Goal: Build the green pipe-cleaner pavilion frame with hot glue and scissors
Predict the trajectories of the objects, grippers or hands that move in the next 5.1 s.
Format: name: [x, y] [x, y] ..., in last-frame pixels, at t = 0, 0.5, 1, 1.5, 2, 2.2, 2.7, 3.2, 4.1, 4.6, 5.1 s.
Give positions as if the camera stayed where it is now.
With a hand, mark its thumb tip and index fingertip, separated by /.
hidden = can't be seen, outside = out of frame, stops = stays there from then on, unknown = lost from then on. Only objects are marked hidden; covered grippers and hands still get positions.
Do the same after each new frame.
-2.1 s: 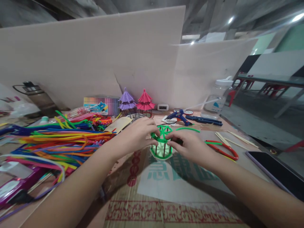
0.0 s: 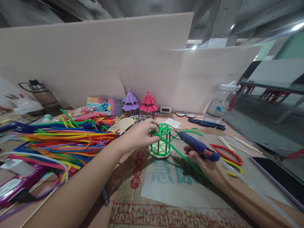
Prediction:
blue hot glue gun: [197, 146] [195, 149] [194, 149] [194, 149] [195, 148] [194, 144] [183, 113] [180, 119] [183, 119] stops
left hand: [159, 138]/[157, 137] [160, 138]/[157, 135] [160, 138]/[157, 135] [161, 138]/[159, 135] [161, 138]/[158, 136] [160, 137]/[158, 136] [158, 138]/[156, 137] [155, 141]/[161, 130] [157, 140]/[167, 128] stops
right hand: [189, 149]/[189, 148] [186, 153]/[190, 154] [185, 152]/[190, 154] [186, 151]/[191, 155] [185, 150]/[189, 152] [187, 148]/[190, 153] [182, 117]/[184, 120] [180, 122]/[182, 122] [176, 145]/[171, 144] [173, 137]/[172, 140] [172, 138]/[173, 141]

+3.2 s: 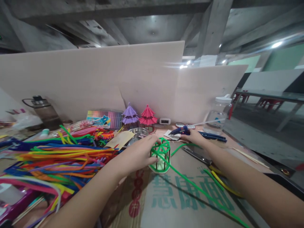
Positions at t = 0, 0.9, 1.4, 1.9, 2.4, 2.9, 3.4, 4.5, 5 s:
left hand: [156, 158]/[162, 146] [159, 157]/[168, 143] [158, 158]/[168, 144] [158, 157]/[168, 145] [157, 158]/[172, 146] [162, 159]/[165, 153] [163, 157]/[164, 154] [153, 142]/[152, 142] [157, 142]/[154, 146]
right hand: [181, 135]/[183, 134] [178, 162]/[173, 161] [174, 153]/[174, 156] [174, 154]/[174, 157] [173, 152]/[168, 145] [173, 153]/[168, 151] stops

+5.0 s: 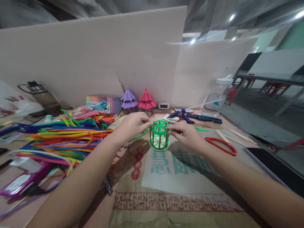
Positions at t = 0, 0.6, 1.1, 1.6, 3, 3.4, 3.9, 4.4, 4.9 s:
left hand: [153, 122]/[150, 126] [158, 129]/[159, 128] [157, 132]/[158, 129] [156, 134]/[158, 131] [154, 120]/[152, 126] [157, 134]/[160, 131] [159, 134]/[158, 133] [159, 130]/[160, 131] [159, 131]/[158, 130]

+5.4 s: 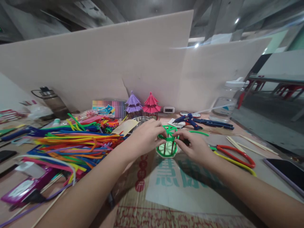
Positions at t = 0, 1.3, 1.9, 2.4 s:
left hand: [166, 140]/[165, 138] [167, 139]/[165, 139] [160, 128]/[152, 138] [164, 132]/[157, 134]
right hand: [176, 140]/[172, 138] [175, 140]/[173, 137] [186, 130]/[182, 126] [192, 126]/[192, 121]

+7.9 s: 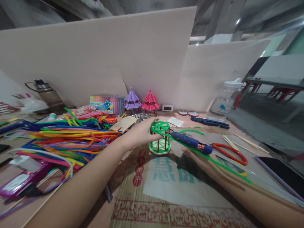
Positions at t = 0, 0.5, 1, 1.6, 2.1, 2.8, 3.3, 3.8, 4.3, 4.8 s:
blue hot glue gun: hidden hidden hidden [186, 111] [185, 117] [188, 118] stops
left hand: [163, 136]/[162, 121] [162, 136]/[161, 119] [160, 134]/[159, 117] [159, 135]/[161, 117] [160, 137]/[162, 119] [162, 138]/[160, 123] [163, 138]/[161, 124] [161, 138]/[161, 125] [162, 139]/[162, 126] [162, 134]/[162, 128]

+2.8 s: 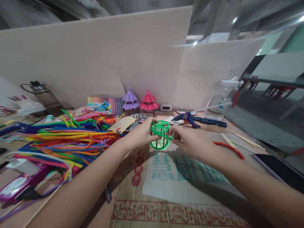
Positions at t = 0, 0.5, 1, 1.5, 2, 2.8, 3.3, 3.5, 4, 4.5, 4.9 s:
left hand: [161, 137]/[158, 123] [162, 138]/[160, 124] [160, 138]/[160, 125] [160, 139]/[161, 126] [160, 134]/[160, 128] [165, 134]/[166, 133] [159, 132]/[160, 127] [160, 133]/[160, 130] [159, 133]/[159, 131] [161, 137]/[163, 126] [161, 134]/[162, 132]
right hand: [175, 140]/[171, 137] [173, 134]/[172, 134] [173, 133]/[173, 134] [172, 133]/[169, 127] [172, 133]/[169, 129] [171, 133]/[169, 131] [174, 131]/[170, 130] stops

